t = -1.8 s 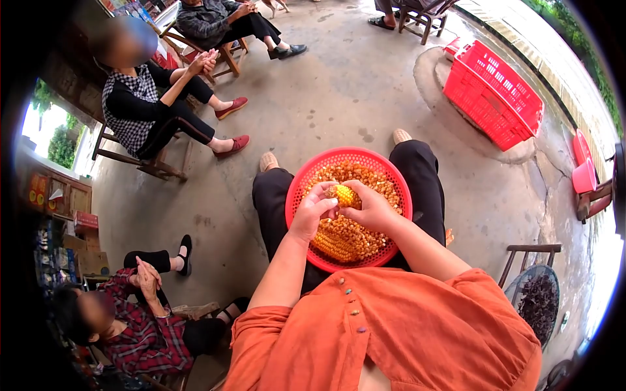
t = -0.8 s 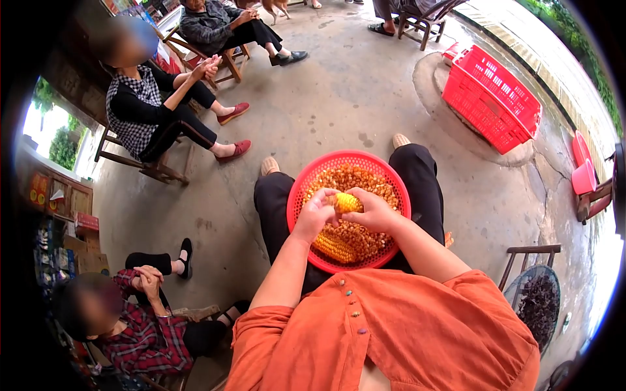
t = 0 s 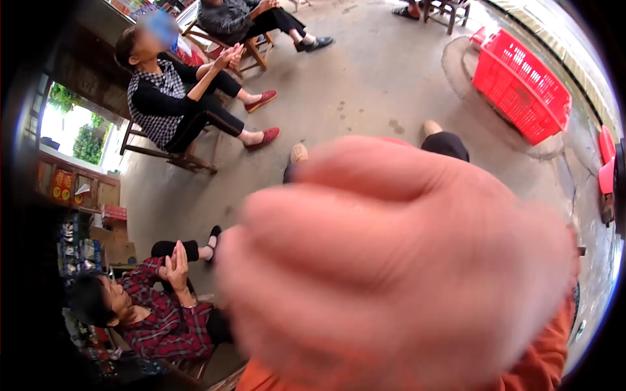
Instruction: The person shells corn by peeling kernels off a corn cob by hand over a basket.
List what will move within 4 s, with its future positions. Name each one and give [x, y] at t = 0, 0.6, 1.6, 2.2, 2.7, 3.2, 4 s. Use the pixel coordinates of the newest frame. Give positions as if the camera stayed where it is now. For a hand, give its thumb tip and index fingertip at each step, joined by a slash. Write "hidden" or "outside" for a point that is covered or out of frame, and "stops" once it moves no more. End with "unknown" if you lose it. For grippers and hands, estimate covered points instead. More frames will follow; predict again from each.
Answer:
left hand: [346, 186]/[347, 177] [347, 186]/[347, 178] [354, 192]/[356, 177] [360, 184]/[365, 179] [362, 190]/[368, 181] [363, 198]/[368, 183] [367, 190]/[369, 181]
right hand: [350, 296]/[296, 288] [289, 319]/[234, 319] [367, 203]/[363, 174] [372, 199]/[370, 176] [373, 201]/[370, 179] [372, 197]/[371, 180] [376, 195]/[373, 175]

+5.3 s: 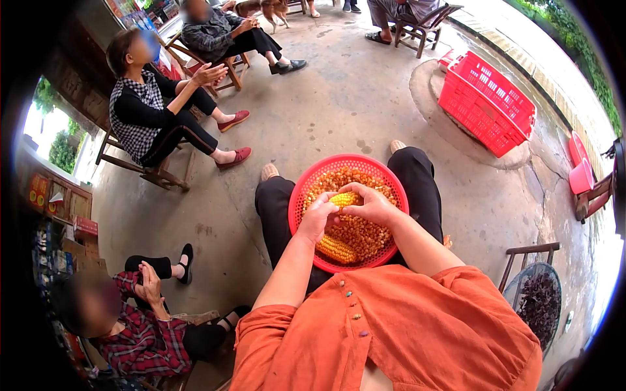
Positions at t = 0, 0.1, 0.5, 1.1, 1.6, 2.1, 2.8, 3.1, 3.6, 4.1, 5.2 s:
left hand: [335, 206]/[339, 195] [335, 207]/[339, 195] [336, 213]/[339, 195] [330, 199]/[336, 193] [340, 199]/[338, 191] [344, 203]/[338, 193] [347, 207]/[343, 197] [341, 202]/[341, 192] [343, 204]/[342, 192] [351, 211]/[336, 195] [333, 199]/[334, 191]
right hand: [343, 211]/[342, 192] [343, 211]/[342, 193] [343, 209]/[342, 191] [349, 191]/[342, 189] [344, 201]/[342, 189] [353, 188]/[354, 187] [353, 199]/[352, 195] [361, 178]/[360, 184] [350, 194]/[351, 193] [352, 201]/[355, 197] [382, 133]/[383, 133]

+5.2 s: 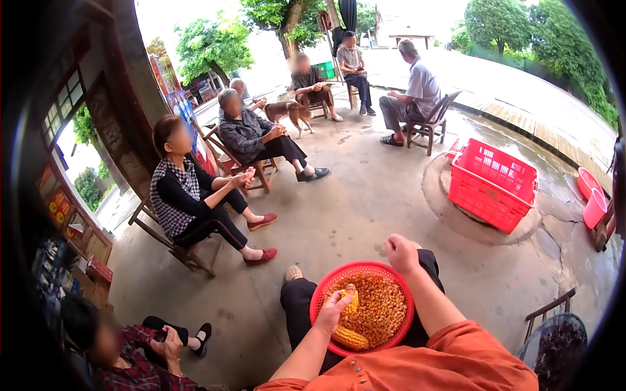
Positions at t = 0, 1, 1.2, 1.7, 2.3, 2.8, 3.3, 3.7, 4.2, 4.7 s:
right hand: [390, 241]/[390, 241] [357, 307]/[359, 290] [358, 309]/[358, 293] [361, 308]/[360, 292] [360, 308]/[360, 289] [358, 308]/[359, 290] [359, 311]/[358, 294] stops

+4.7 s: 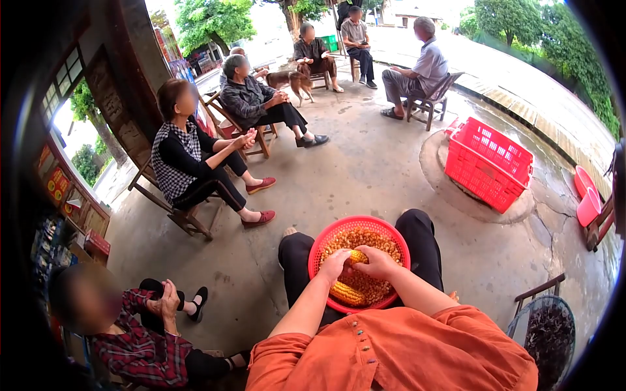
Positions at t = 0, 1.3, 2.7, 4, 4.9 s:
right hand: [355, 265]/[355, 250] [355, 263]/[357, 250] [358, 252]/[359, 247] [357, 253]/[359, 246] [355, 258]/[356, 249]

